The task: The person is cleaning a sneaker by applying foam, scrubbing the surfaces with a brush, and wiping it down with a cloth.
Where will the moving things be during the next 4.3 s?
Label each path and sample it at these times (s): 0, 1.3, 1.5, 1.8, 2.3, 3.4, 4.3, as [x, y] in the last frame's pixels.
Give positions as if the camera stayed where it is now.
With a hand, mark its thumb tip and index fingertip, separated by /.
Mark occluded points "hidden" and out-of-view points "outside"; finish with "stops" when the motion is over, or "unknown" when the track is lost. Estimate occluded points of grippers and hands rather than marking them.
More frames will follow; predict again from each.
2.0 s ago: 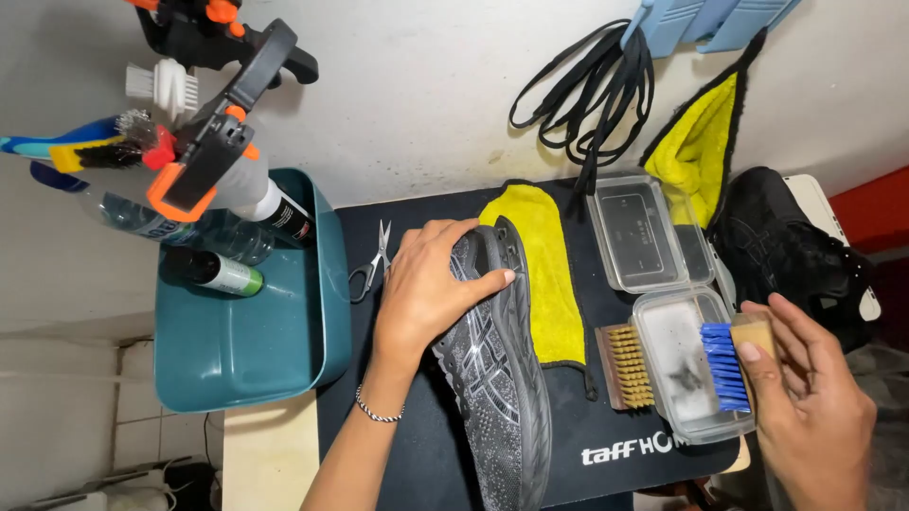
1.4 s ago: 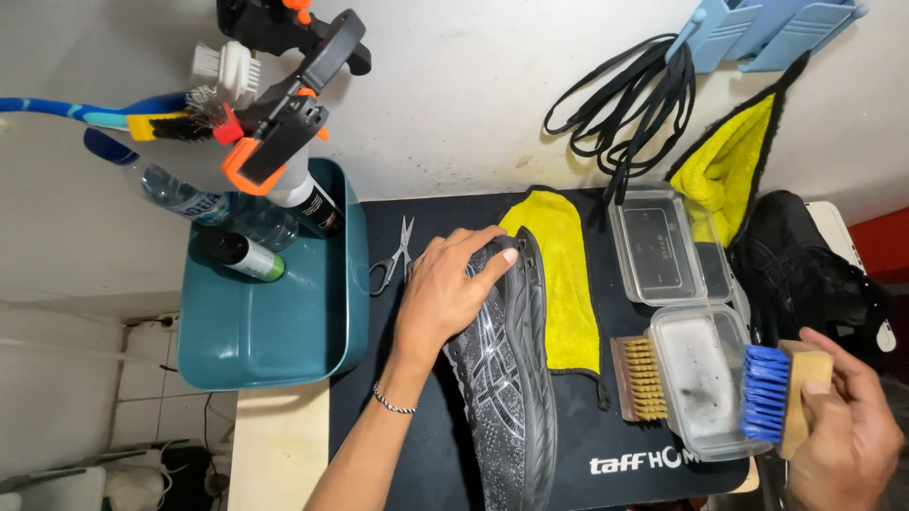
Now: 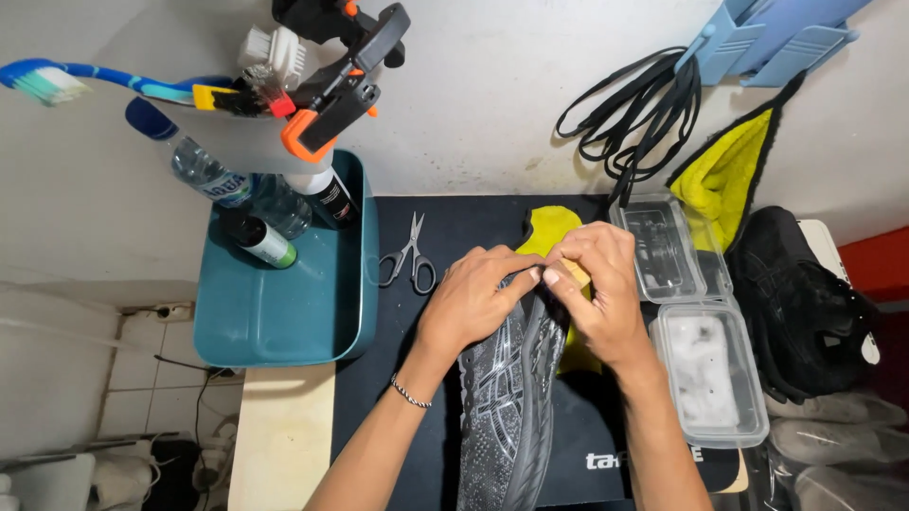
grey patterned sneaker: [508, 397] [506, 401] [507, 415] [492, 430] [498, 429] [500, 426] [484, 425]
wooden brush with blue bristles: [571, 274] [705, 370] [714, 372] [582, 367] [581, 338] [585, 350] [589, 366]
left hand: [534, 270]/[545, 260] [533, 281]/[534, 265] [539, 288]/[542, 284] [555, 309]/[561, 325] [550, 313]/[561, 315] [529, 303]/[549, 300] [524, 329]/[544, 320]
right hand: [547, 272]/[549, 261] [744, 358]/[707, 342] [751, 369]/[717, 354] [533, 387]/[557, 360] [535, 352]/[544, 346] [571, 373]/[569, 353] [556, 403]/[568, 383]

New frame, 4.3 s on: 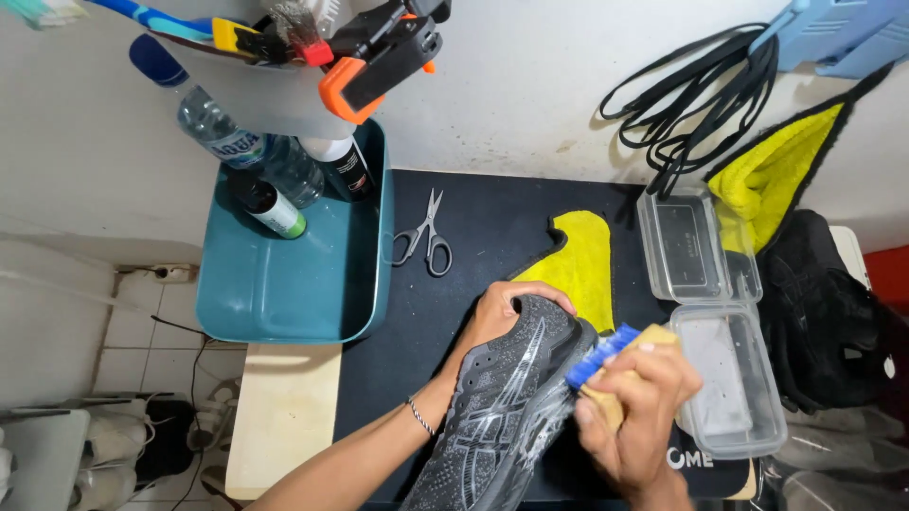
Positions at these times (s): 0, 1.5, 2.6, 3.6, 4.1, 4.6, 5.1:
grey patterned sneaker: [500, 419] [507, 426] [508, 427] [516, 434] [507, 432] [502, 428] [511, 427]
wooden brush with blue bristles: [622, 369] [617, 385] [564, 427] [626, 366] [621, 380] [596, 413] [578, 437]
left hand: [547, 322]/[570, 315] [562, 324]/[575, 322] stops
right hand: [585, 406]/[596, 384] [584, 424]/[599, 410] [499, 463]/[494, 468] [603, 354]/[600, 355] [600, 387]/[594, 383] [546, 452]/[553, 441] [535, 451]/[541, 469]

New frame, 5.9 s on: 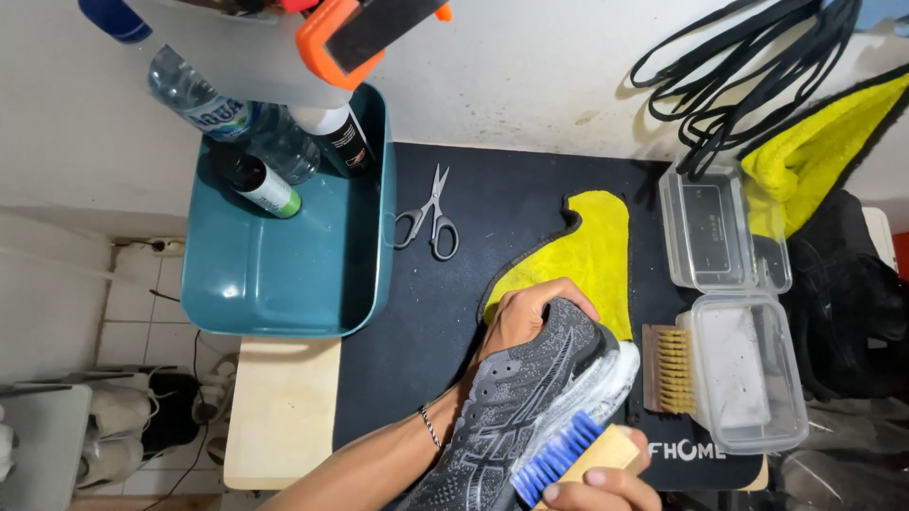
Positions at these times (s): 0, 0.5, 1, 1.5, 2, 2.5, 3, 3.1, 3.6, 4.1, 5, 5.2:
grey patterned sneaker: [517, 422] [519, 426] [527, 434] [522, 429] [517, 427] [520, 405] [518, 410] [529, 420] [537, 418] [527, 415] [517, 427] [512, 428]
wooden brush with blue bristles: [579, 463] [630, 420] [654, 360] [657, 368] [645, 416] [601, 427] [635, 422] [676, 374] [683, 376] [671, 417] [631, 445] [663, 420]
left hand: [582, 320]/[591, 319] [585, 327]/[595, 330] [595, 320]/[606, 333] [584, 325]/[604, 333] [585, 338]/[609, 336] [596, 336]/[603, 330] [581, 336]/[600, 331] [594, 336]/[604, 332] [600, 334]/[609, 335] [591, 331]/[603, 332] [590, 334]/[597, 335] [583, 331]/[595, 330]
right hand: [579, 467]/[554, 483] [584, 460]/[599, 459] [652, 359]/[643, 356] [640, 361]/[623, 361] [585, 452]/[581, 437] [530, 457]/[539, 453] [574, 455]/[580, 451] [656, 361]/[639, 361] [657, 362]/[643, 360] [626, 436]/[618, 438] [578, 466]/[580, 471] [616, 462]/[609, 443]

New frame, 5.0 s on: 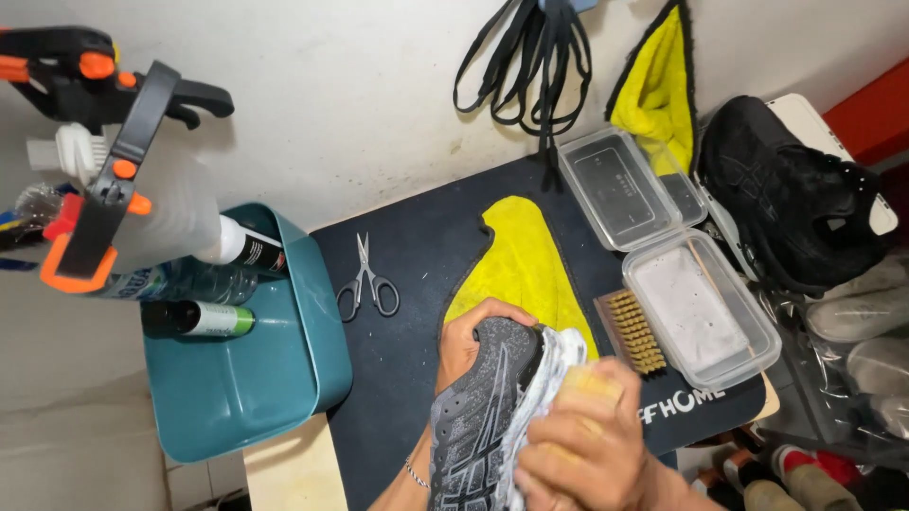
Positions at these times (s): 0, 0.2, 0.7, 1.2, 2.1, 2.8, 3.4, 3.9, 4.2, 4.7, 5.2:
wooden brush with blue bristles: [571, 420] [580, 389] [542, 454] [543, 441] [554, 398] [552, 409] [561, 324] [565, 330] [564, 333] [572, 332] [575, 340]
left hand: [523, 327]/[530, 325] [519, 326]/[527, 321] [510, 324]/[523, 320] [504, 325]/[522, 319] [514, 329]/[527, 325] [519, 322]/[530, 324] [515, 325]/[523, 322] [518, 330]/[524, 326] [522, 323]/[528, 324] [525, 367]/[529, 356] [522, 356]/[523, 356]
right hand: [525, 460]/[534, 463] [537, 447]/[551, 427] [525, 456]/[506, 469] [508, 482]/[509, 495] [529, 447]/[537, 426] [524, 468]/[525, 470] [546, 315]/[544, 321] [554, 315]/[549, 320] [552, 320]/[553, 330] [571, 308]/[561, 327] [624, 331]/[597, 343]

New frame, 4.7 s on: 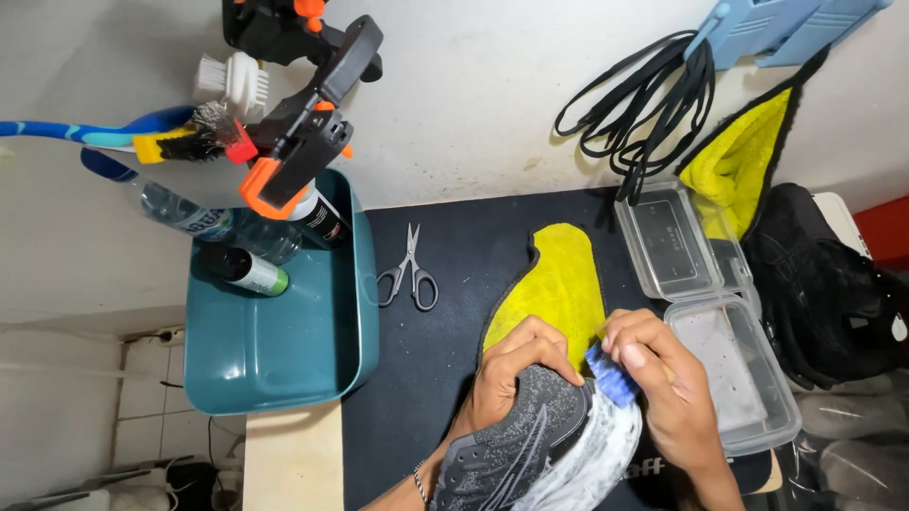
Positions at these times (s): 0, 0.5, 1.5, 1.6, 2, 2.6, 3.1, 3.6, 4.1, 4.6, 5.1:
grey patterned sneaker: [523, 461] [519, 459] [531, 466] [533, 469] [535, 471] [534, 466] [530, 467] [531, 472] [538, 482] [536, 482] [517, 470]
wooden brush with blue bristles: [623, 368] [628, 376] [636, 397] [633, 377] [636, 385] [638, 395] [642, 410] [618, 375] [622, 379] [624, 385] [631, 419]
left hand: [585, 391]/[581, 381] [578, 381]/[575, 380] [586, 382]/[587, 387] [583, 385]/[583, 388] [587, 389]/[586, 391] [580, 391]/[578, 386] [585, 395]/[581, 392] [568, 397]/[568, 388] [588, 399]/[585, 402] [582, 396]/[581, 400] [578, 376]/[573, 384]
right hand: [628, 345]/[611, 361] [684, 378]/[649, 383] [650, 386]/[638, 406] [626, 353]/[620, 377] [615, 355]/[618, 384] [643, 364]/[633, 388] [643, 387]/[634, 408] [638, 342]/[622, 357] [601, 356]/[601, 376] [603, 359]/[604, 380] [620, 444]/[615, 447]

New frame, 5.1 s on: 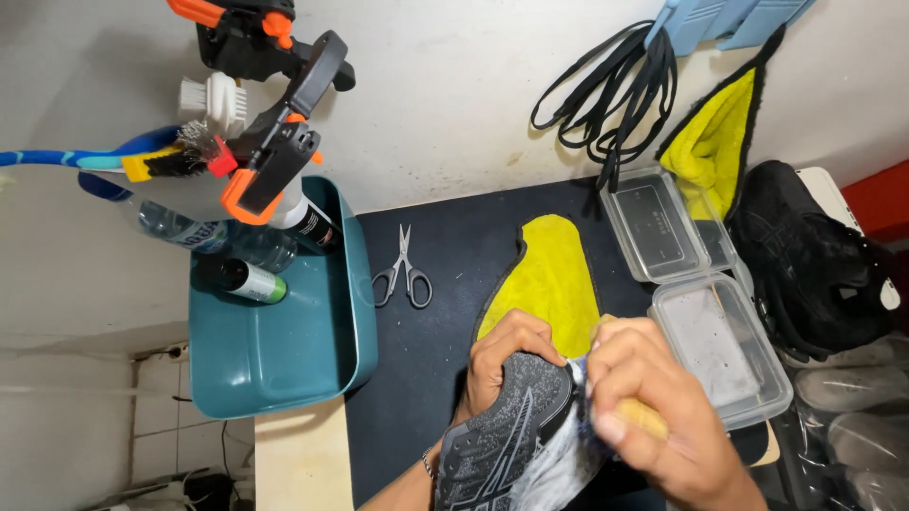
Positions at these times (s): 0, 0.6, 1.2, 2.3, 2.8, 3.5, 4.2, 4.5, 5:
grey patterned sneaker: [511, 451] [521, 451] [501, 448] [505, 442] [509, 440] [509, 447] [506, 454] [522, 452] [495, 438]
wooden brush with blue bristles: [614, 395] [615, 354] [582, 429] [605, 380] [605, 413] [623, 378] [631, 379] [629, 368] [614, 342]
left hand: [565, 359]/[562, 367] [565, 353]/[561, 363] [547, 338]/[555, 348] [552, 340]/[552, 344] [555, 336]/[553, 343] [552, 338]/[553, 344] [560, 351]/[557, 356] [565, 365]/[564, 373] [478, 374]/[521, 342]
right hand: [603, 418]/[600, 423] [603, 344]/[598, 350] [530, 471]/[546, 462] [597, 420]/[595, 403] [586, 445]/[585, 435] [590, 399]/[595, 398] [624, 416]/[619, 407] [647, 352]/[640, 368] [648, 317]/[638, 332]

